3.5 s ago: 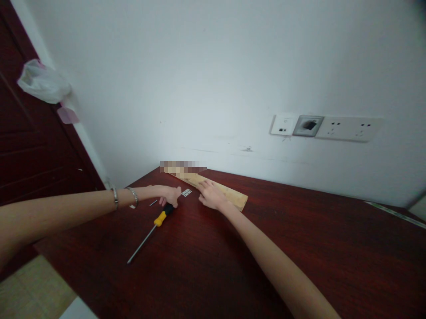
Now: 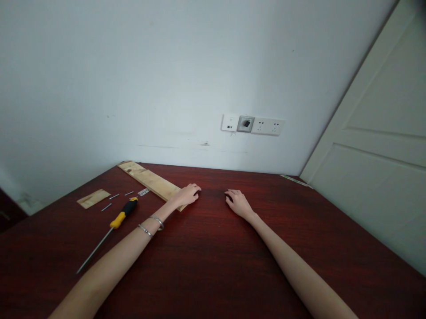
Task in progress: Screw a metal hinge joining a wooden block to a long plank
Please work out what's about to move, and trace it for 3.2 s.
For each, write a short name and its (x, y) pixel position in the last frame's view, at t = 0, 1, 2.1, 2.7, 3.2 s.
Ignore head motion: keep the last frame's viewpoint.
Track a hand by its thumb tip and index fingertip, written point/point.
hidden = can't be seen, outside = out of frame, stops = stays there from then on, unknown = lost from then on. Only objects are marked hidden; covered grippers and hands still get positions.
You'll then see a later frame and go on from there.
right hand: (228, 197)/(225, 193) (242, 197)/(237, 192) stops

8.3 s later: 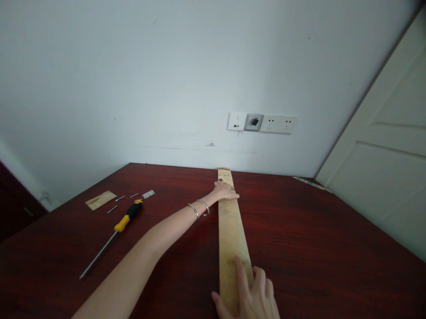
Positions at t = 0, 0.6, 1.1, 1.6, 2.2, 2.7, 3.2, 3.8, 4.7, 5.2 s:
long wooden plank: (232, 232) (216, 221) (216, 221) (216, 221) (216, 221) (216, 221) (230, 228) stops
small wooden block: (100, 200) (100, 200) (100, 200) (101, 201) (127, 175) (200, 177) (208, 202) (208, 207) stops
left hand: (241, 198)/(230, 189) (195, 175)/(194, 170) (107, 189)/(110, 188) (102, 208)/(99, 204) (127, 182)/(128, 178) (194, 185)/(201, 176) (201, 210)/(209, 199) (203, 217)/(207, 205) stops
right hand: (226, 288)/(237, 260) (226, 228)/(222, 214) (164, 207)/(163, 201) (141, 215)/(140, 211) (194, 193)/(190, 187) (219, 204)/(219, 185) (223, 221)/(226, 193) (227, 224)/(228, 197) stops

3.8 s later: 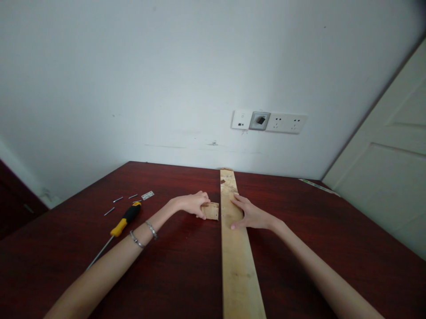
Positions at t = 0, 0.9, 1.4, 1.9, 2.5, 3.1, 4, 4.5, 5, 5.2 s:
left hand: (204, 221)/(209, 208) (205, 223)/(210, 207) (205, 222)/(211, 205) (205, 223)/(213, 202) (205, 223)/(213, 201) (205, 223)/(213, 199) (173, 181)/(182, 177) unknown

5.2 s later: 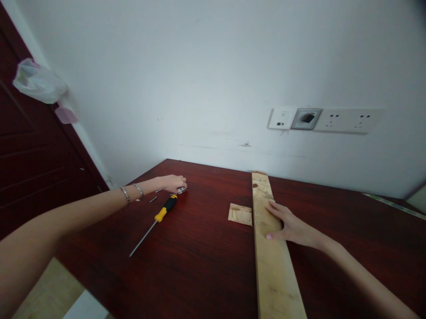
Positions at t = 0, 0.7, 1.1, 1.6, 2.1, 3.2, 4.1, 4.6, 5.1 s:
small metal hinge: (182, 190) (182, 189) (181, 188) (208, 171) (247, 171) (254, 189) stops
left hand: (179, 191)/(183, 192) (179, 190)/(184, 190) (177, 192)/(185, 187) (204, 177)/(207, 171) (245, 178)/(246, 167) (254, 196)/(256, 187) (255, 193)/(257, 182) (253, 194)/(255, 185) (251, 196)/(253, 185)

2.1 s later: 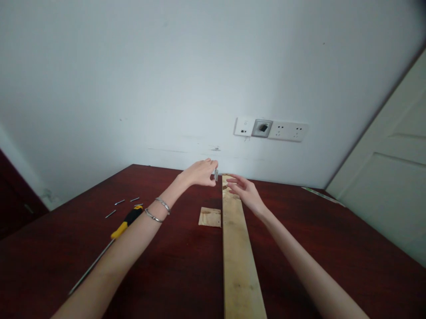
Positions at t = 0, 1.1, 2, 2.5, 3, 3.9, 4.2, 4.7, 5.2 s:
small metal hinge: (216, 175) (223, 191) (224, 187) (222, 189) (222, 190) (225, 190) stops
left hand: (214, 182)/(215, 171) (222, 198)/(224, 190) (223, 196)/(225, 185) (221, 196)/(224, 188) (220, 198)/(221, 188) (225, 198)/(226, 188) (225, 199)/(229, 185) stops
right hand: (228, 183)/(228, 175) (222, 192)/(224, 186) (225, 188)/(227, 184) (226, 190)/(226, 189) stops

